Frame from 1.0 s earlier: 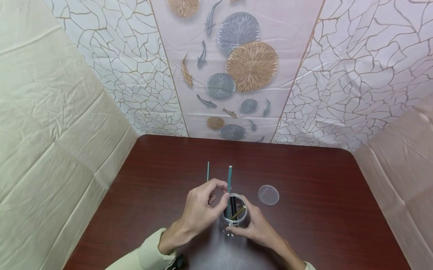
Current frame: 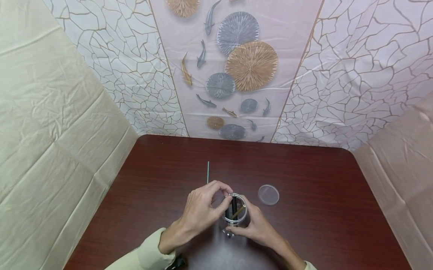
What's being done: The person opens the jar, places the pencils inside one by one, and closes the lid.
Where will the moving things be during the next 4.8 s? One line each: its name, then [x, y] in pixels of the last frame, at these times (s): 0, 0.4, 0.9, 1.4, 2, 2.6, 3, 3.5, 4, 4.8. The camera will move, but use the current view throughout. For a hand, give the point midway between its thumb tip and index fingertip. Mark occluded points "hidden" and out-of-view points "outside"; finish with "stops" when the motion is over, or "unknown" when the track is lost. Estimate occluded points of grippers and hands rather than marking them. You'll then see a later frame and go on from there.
left hand: [234, 194] [233, 192] [232, 190] [224, 178] [214, 163] [213, 167] [214, 170] [214, 173] [213, 174] [210, 174]

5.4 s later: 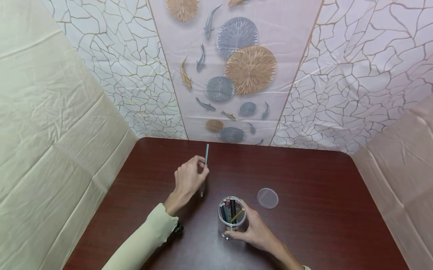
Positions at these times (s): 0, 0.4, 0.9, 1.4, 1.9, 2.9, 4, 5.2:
gray-teal pencil: [205, 170] [205, 164] [208, 164] [214, 175] [215, 180] [223, 193] hidden hidden
left hand: [209, 164] [209, 158] [211, 160] [217, 171] [217, 175] [225, 191] [248, 204] [238, 197]

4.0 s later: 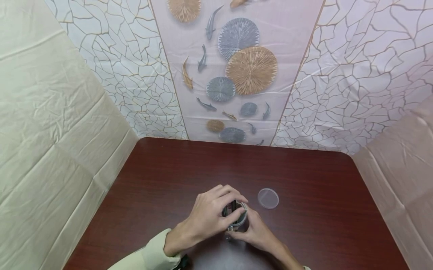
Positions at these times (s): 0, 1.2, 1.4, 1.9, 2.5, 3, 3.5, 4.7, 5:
left hand: [249, 204] [239, 197] [237, 196] [233, 192] [235, 194] [235, 188] [237, 185] [235, 210] [236, 214]
right hand: [230, 217] [230, 216] [230, 217] [230, 216] [230, 216] [230, 216] [231, 216] [268, 192] [270, 194]

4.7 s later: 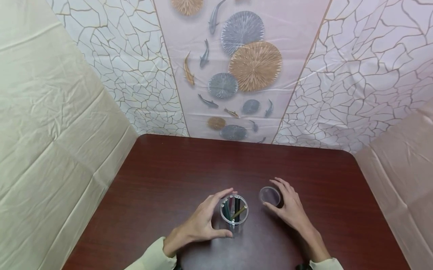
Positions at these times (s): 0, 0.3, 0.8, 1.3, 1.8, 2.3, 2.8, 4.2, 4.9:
clear round jar lid: [269, 197] [269, 197] [269, 196] [269, 194] [269, 183] [255, 187] [238, 208] [235, 212] [235, 213]
right hand: [270, 191] [272, 192] [271, 192] [272, 193] [271, 183] [258, 189] [238, 209] stops

